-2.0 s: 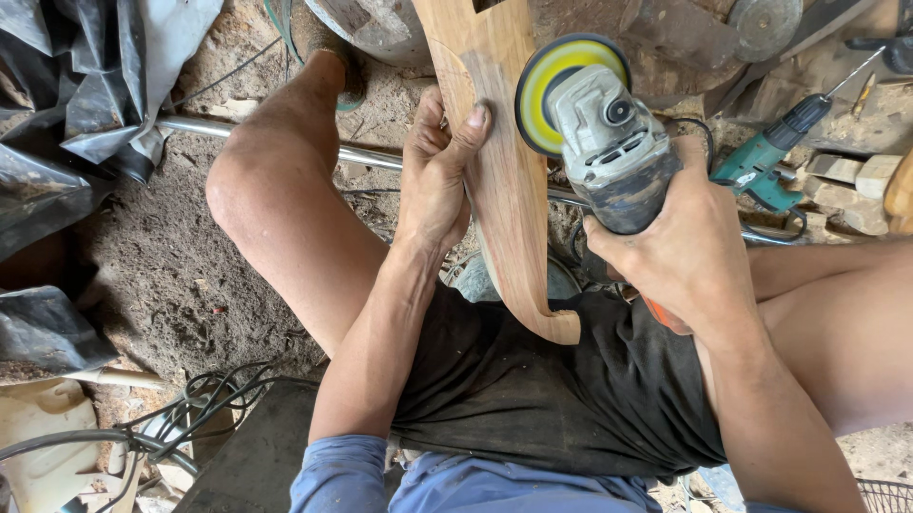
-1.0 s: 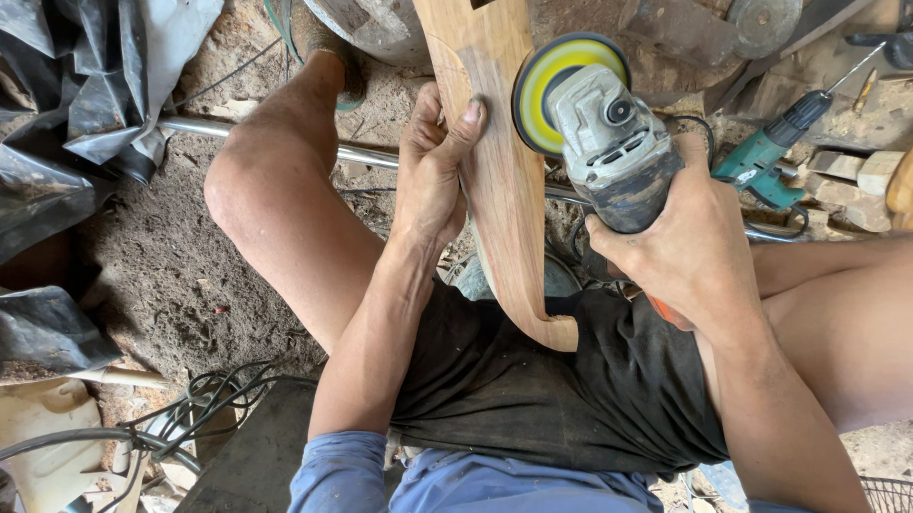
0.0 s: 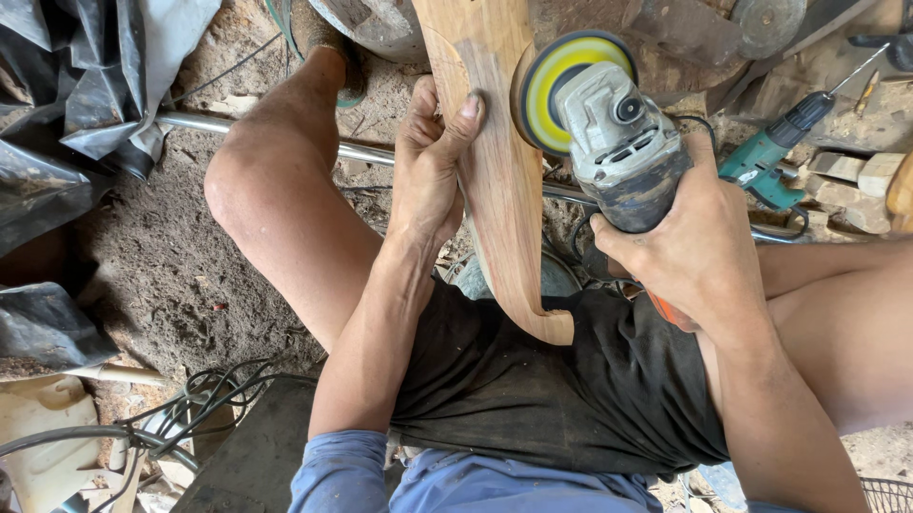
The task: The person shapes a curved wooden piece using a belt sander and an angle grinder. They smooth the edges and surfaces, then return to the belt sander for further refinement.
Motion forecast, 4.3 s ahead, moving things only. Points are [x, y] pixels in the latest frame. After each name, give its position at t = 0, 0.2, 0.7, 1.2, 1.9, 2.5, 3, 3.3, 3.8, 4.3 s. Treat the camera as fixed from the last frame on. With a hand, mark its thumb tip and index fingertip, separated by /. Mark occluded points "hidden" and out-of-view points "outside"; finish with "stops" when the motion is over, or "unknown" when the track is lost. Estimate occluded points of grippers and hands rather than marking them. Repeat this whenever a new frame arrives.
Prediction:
curved wooden sheath piece: [501, 157] [501, 160] [478, 186] [494, 159] [496, 161] [499, 160] [495, 156] [500, 152] [477, 184] [474, 191]
angle grinder with orange handle and yellow disc: [633, 180] [653, 167] [688, 144] [638, 170] [648, 165] [658, 159] [661, 151] [629, 166] [695, 138] [677, 149]
left hand: [475, 105]/[476, 92] [476, 106]/[475, 95] [433, 91]/[458, 72] [466, 97]/[456, 94] [467, 98]/[458, 98] [467, 97]/[458, 98] [461, 94]/[453, 94] [464, 88]/[457, 86] [427, 79]/[461, 80] [429, 79]/[473, 80]
right hand: [593, 221]/[657, 149] [614, 208]/[683, 136] [637, 189]/[713, 115] [597, 215]/[658, 141] [603, 211]/[673, 129] [606, 206]/[678, 124] [607, 197]/[678, 129] [593, 211]/[658, 140] [636, 182]/[712, 106] [626, 193]/[694, 120]

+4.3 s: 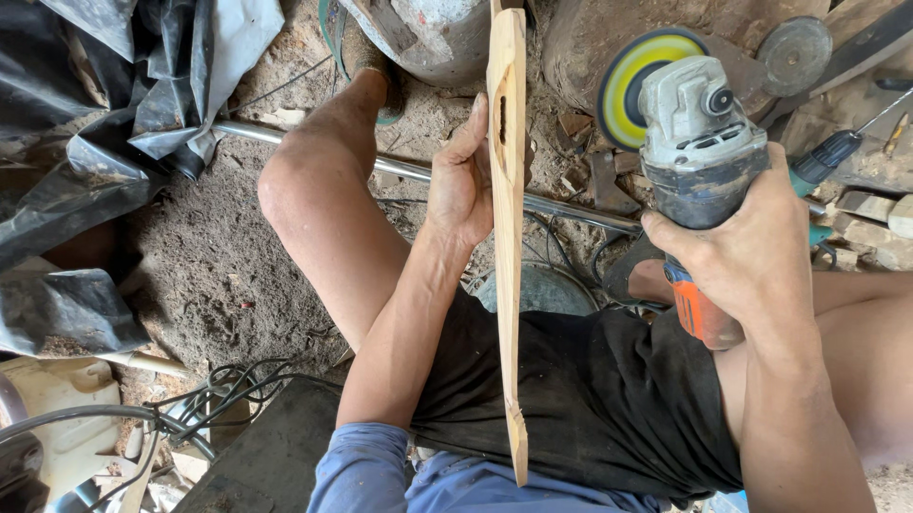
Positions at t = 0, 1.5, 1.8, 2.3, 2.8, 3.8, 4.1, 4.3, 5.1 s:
curved wooden sheath piece: [508, 207] [522, 180] [525, 177] [528, 183] [530, 185] [600, 110] [622, 89] [629, 86] [612, 65]
angle grinder with orange handle and yellow disc: [703, 180] [676, 182] [650, 193] [657, 188] [655, 195] [894, 156] [901, 156] [907, 153] outside
left hand: [476, 103]/[515, 106] [502, 105]/[503, 104] [500, 102]/[502, 101] [510, 110]/[510, 110] [508, 111]/[507, 110] [486, 130]/[438, 99] [564, 153]/[550, 128] [540, 171]/[542, 131] [555, 233]/[563, 177]
right hand: [652, 217]/[721, 154] [627, 220]/[695, 157] [615, 233]/[680, 166] [619, 226]/[682, 159] [619, 235]/[683, 168] [809, 170]/[856, 134] [825, 163]/[863, 138] [821, 162]/[861, 136] [882, 148]/[890, 142]

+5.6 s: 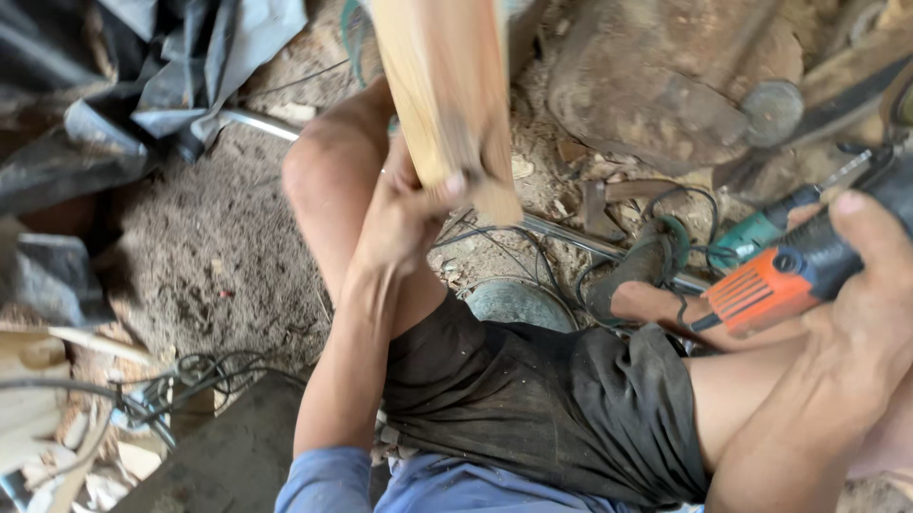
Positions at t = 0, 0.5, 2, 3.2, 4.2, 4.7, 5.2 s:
curved wooden sheath piece: [439, 50] [441, 64] [447, 53] [460, 54] [454, 54] [364, 50] [316, 51]
angle grinder with orange handle and yellow disc: [877, 214] [608, 209] [618, 192] [600, 201] [604, 198] [662, 175] [703, 173]
left hand: [464, 189]/[458, 136] [417, 145]/[427, 108] [425, 139]/[432, 102] [439, 138]/[446, 104] [434, 137]/[441, 101] [441, 147]/[424, 120] [457, 147]/[446, 138]
right hand: [834, 205]/[823, 197] [567, 243]/[613, 171] [573, 229]/[627, 166] [561, 237]/[616, 178] [569, 238]/[626, 176] [607, 212]/[651, 140] [643, 202]/[676, 155]

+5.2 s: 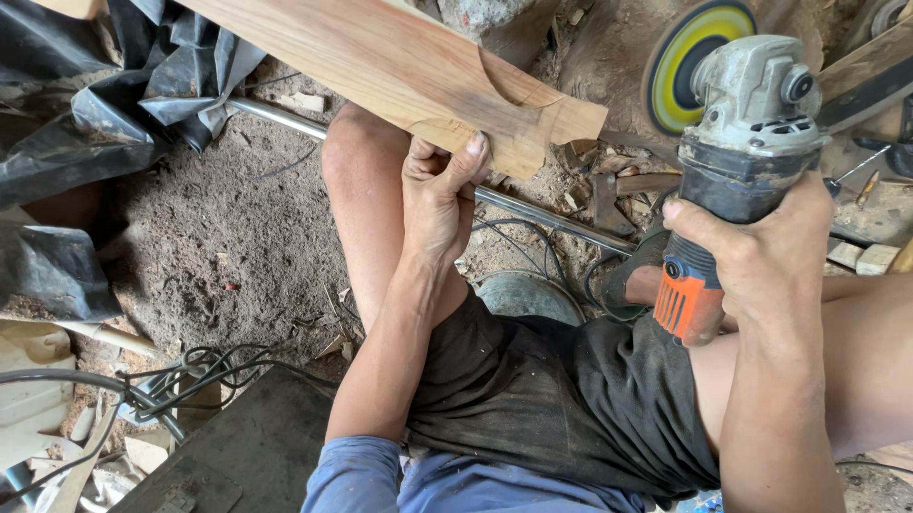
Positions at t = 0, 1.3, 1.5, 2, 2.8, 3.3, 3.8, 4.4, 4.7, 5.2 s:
curved wooden sheath piece: [335, 40] [301, 54] [302, 59] [297, 98] [326, 111] [491, 116] [674, 108] [691, 119] [691, 119] [705, 116]
angle grinder with orange handle and yellow disc: [738, 177] [660, 201] [672, 195] [717, 206] [787, 195] outside outside outside outside outside
left hand: [477, 143]/[466, 133] [491, 142]/[491, 131] [487, 144]/[484, 132] [476, 157]/[477, 151] [450, 167]/[455, 153] [587, 169]/[594, 156] [777, 113]/[781, 137] outside outside [740, 171]/[790, 102]
right hand: [672, 205]/[708, 157] [611, 240]/[662, 167] [622, 235]/[674, 163] [657, 234]/[698, 171] [708, 208]/[733, 180] [910, 194]/outside outside outside outside [891, 293]/[904, 281]

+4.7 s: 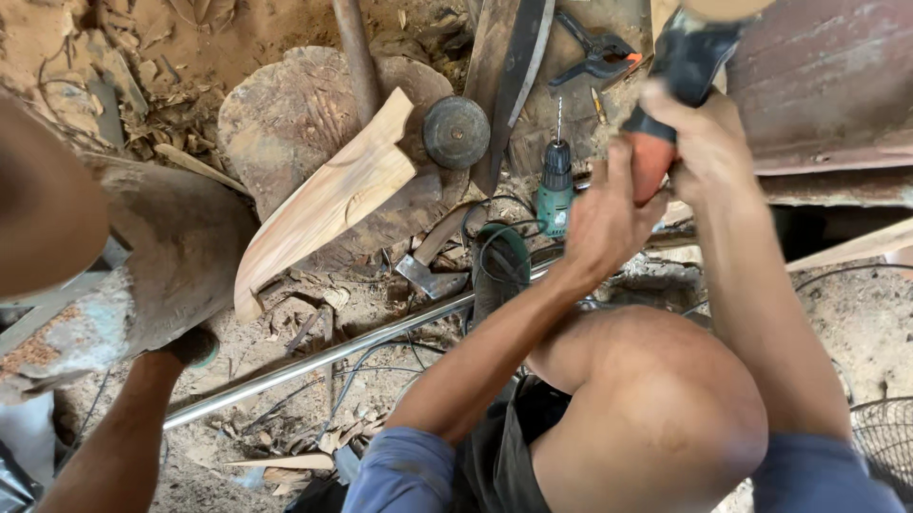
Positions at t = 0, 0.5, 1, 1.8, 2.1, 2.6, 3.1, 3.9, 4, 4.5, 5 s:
curved wooden sheath piece: [322, 202] [327, 191] [315, 247] [88, 451] [60, 408] outside [5, 405] [61, 449] [47, 452] [27, 473] [14, 480]
angle grinder with orange handle and yellow disc: [688, 64] [616, 117] [549, 94] [300, 208] stops
left hand: [677, 192]/[625, 132] [381, 218]/[332, 165] [362, 274]/[274, 240] outside/[6, 504] outside outside outside outside outside outside outside
right hand: [658, 85]/[659, 79] [601, 146]/[607, 119] [545, 129]/[557, 99] [301, 222]/[305, 139] outside/[31, 285] outside outside/[6, 227] outside outside outside outside

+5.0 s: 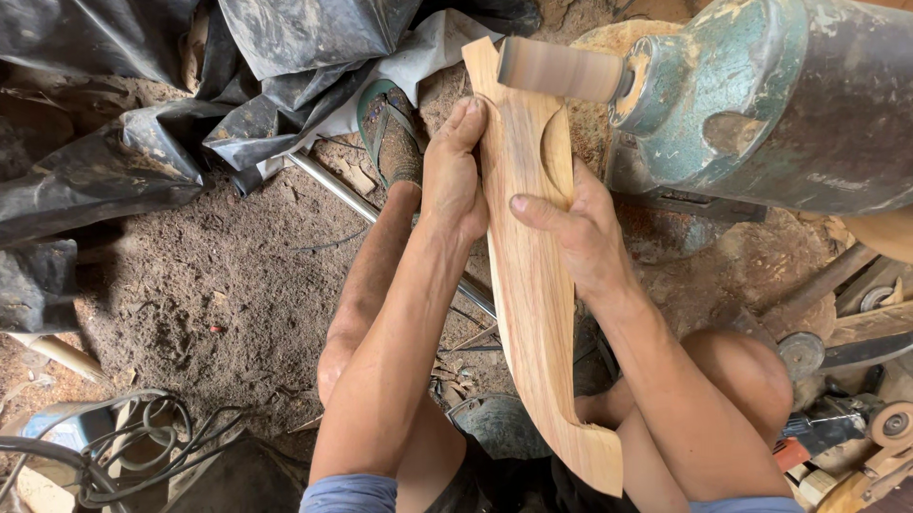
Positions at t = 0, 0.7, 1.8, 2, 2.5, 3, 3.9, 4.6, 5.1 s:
curved wooden sheath piece: [531, 259] [530, 251] [545, 253] [546, 257] [551, 245] [558, 245] [569, 243] [556, 252] [557, 260]
left hand: [476, 104]/[500, 94] [473, 94]/[498, 92] [502, 90]/[526, 85] [502, 96]/[529, 89] [511, 82]/[535, 78] [516, 81]/[538, 63] [519, 84]/[548, 77] [518, 109]/[544, 102] [518, 113]/[540, 103]
right hand: [517, 202]/[521, 151] [514, 194]/[516, 145] [537, 178]/[540, 135] [540, 184]/[542, 139] [546, 172]/[546, 129] [556, 165]/[555, 125] [577, 164]/[564, 138] [557, 182]/[559, 141] [562, 184]/[561, 147]

